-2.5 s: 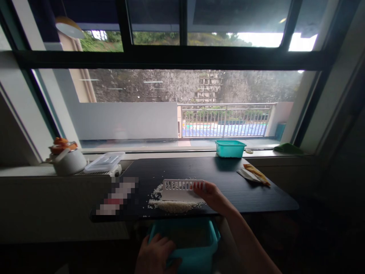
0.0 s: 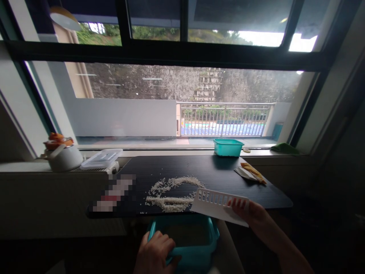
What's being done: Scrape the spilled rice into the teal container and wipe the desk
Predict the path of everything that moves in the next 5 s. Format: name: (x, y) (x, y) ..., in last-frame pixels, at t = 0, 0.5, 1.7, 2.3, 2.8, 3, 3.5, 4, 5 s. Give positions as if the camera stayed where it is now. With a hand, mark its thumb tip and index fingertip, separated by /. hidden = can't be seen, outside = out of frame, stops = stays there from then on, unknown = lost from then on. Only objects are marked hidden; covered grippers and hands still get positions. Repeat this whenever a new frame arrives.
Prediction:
white slotted plastic scraper: (221, 206) (212, 206) (202, 203) (197, 199) (191, 198) (189, 200) (187, 198) (189, 199) (193, 198)
teal plastic container: (184, 240) (182, 240) (177, 241) stops
spilled white rice: (174, 195) (173, 194) (171, 194) (169, 193) (166, 193) stops
left hand: (179, 254)/(171, 258) (179, 256)/(169, 258) (170, 255)/(165, 257) (167, 256)/(165, 256) stops
right hand: (233, 206)/(229, 206) (224, 204)/(219, 205) (214, 200)/(210, 202) (209, 196)/(204, 199) (202, 195)/(198, 197) (200, 197)/(196, 199) (198, 195)/(194, 198) (201, 195)/(196, 197) (205, 194)/(200, 196)

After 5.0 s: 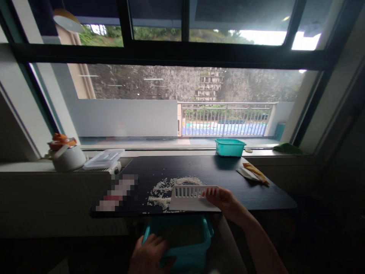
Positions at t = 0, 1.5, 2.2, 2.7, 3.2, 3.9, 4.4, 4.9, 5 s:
white slotted plastic scraper: (196, 198) (185, 195) (190, 198) (189, 198) (185, 196) (177, 196) (165, 196) (147, 182) (146, 181)
teal plastic container: (178, 241) (178, 241) (178, 241) (178, 241) (178, 241) (167, 242) (160, 242) (152, 242) (152, 241)
spilled white rice: (168, 191) (161, 191) (164, 190) (163, 190) (160, 191) (170, 182) (183, 182) (174, 196) (175, 196)
left hand: (170, 255)/(168, 256) (170, 257)/(168, 258) (169, 257)/(169, 257) (169, 256)/(168, 258) (168, 256)/(168, 257) (158, 255)/(156, 258) unknown
right hand: (207, 194)/(202, 196) (196, 192)/(192, 193) (203, 193)/(198, 196) (200, 193)/(196, 195) (197, 191)/(192, 193) (188, 192)/(184, 195) (175, 192)/(173, 195) (155, 178)/(158, 185) (154, 178)/(156, 183)

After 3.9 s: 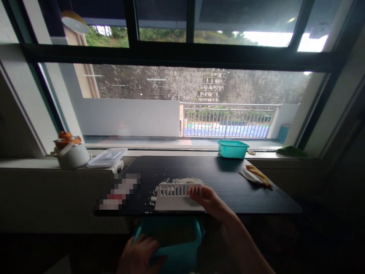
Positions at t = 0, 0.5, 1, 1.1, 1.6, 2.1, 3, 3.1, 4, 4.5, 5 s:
white slotted plastic scraper: (180, 197) (168, 196) (151, 181) (149, 180) (163, 188) (164, 194) (169, 196) (173, 197) (183, 200) stops
teal plastic container: (169, 242) (162, 242) (154, 242) (154, 241) (157, 242) (159, 243) (162, 243) (163, 243) (167, 242) (173, 243) (174, 243)
spilled white rice: (173, 183) (186, 183) (177, 197) (177, 196) (176, 199) (178, 201) (179, 202) (175, 186) stops
right hand: (191, 193)/(187, 195) (179, 192)/(175, 196) (159, 178)/(161, 185) (157, 178)/(158, 183) (173, 185)/(170, 185) (174, 188)/(172, 189) (180, 191)/(177, 192) (184, 192)/(180, 193) (196, 196)/(191, 197) stops

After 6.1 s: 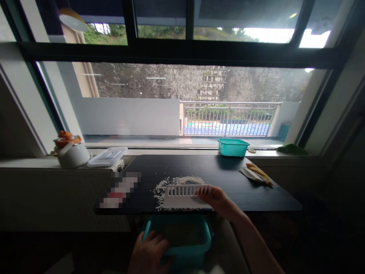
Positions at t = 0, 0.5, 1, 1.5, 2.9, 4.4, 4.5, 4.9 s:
white slotted plastic scraper: (188, 196) (186, 196) (183, 196) (182, 194) (176, 197) (184, 191) (185, 191) (178, 199)
spilled white rice: (176, 183) (177, 182) (178, 181) (178, 180) (180, 181) (162, 192) (162, 192) (180, 182)
right hand: (199, 194)/(195, 195) (197, 193)/(193, 194) (194, 193)/(190, 194) (192, 190)/(188, 192) (186, 192)/(183, 194) (194, 188)/(191, 190) (195, 187)/(191, 189) (189, 194)/(186, 196)

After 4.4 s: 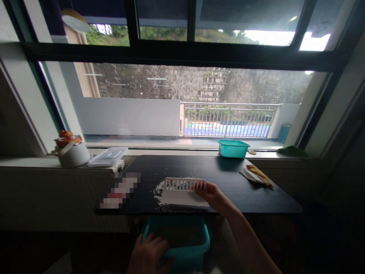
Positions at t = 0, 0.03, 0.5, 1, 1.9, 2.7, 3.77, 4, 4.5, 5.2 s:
white slotted plastic scraper: (185, 192) (185, 192) (179, 200) (170, 191) (202, 183) (212, 189) (211, 197) (211, 200) (209, 200) (204, 198)
teal plastic container: (177, 242) (177, 242) (176, 242) (164, 242) (184, 239) (188, 241) (189, 242) (189, 241) (188, 241) (182, 242)
spilled white rice: (163, 193) (162, 193) (180, 182) (179, 182) (174, 192) (176, 192) (175, 192) stops
left hand: (167, 257)/(167, 258) (167, 257)/(167, 259) (166, 258)/(167, 255) (154, 252)/(154, 255) (173, 251)/(173, 254) (177, 255)/(177, 258) (180, 256)/(177, 258) (180, 256)/(177, 258) (180, 256)/(176, 258) (174, 255)/(172, 257)
right hand: (195, 189)/(191, 190) (195, 188)/(192, 189) (190, 194)/(186, 197) (179, 188)/(177, 191) (211, 182)/(208, 182) (222, 186)/(218, 186) (223, 195)/(217, 196) (223, 196)/(218, 197) (222, 198)/(217, 199) (216, 195)/(210, 196)

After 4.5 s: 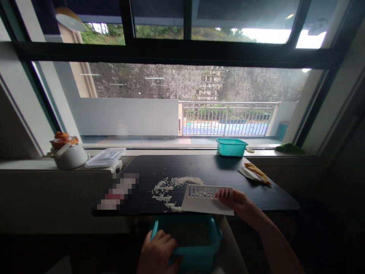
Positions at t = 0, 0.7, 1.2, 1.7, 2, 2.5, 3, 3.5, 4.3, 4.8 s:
white slotted plastic scraper: (208, 199) (202, 198) (196, 198) (192, 195) (189, 194) (185, 193) (184, 197) (183, 190) (179, 194) (176, 198)
teal plastic container: (186, 241) (181, 241) (178, 241) (177, 241) (177, 241) (176, 241) (176, 240) (174, 240) (173, 241) (168, 242)
spilled white rice: (172, 191) (170, 190) (168, 189) (164, 190) (162, 189) (160, 190) (172, 182) (159, 190) (158, 189) (178, 181)
left hand: (179, 255)/(175, 258) (172, 255)/(171, 256) (170, 255)/(167, 258) (169, 255)/(166, 257) (168, 255)/(166, 257) (168, 254)/(166, 256) (169, 255)/(165, 258) (167, 253)/(164, 255) (165, 254)/(163, 256) (160, 251)/(158, 254)
right hand: (220, 197)/(215, 198) (214, 194)/(208, 195) (208, 194)/(203, 194) (204, 191)/(199, 192) (201, 189)/(197, 190) (196, 189)/(192, 190) (196, 193)/(192, 195) (194, 186)/(190, 188) (188, 189)/(185, 190) (186, 193)/(183, 195)

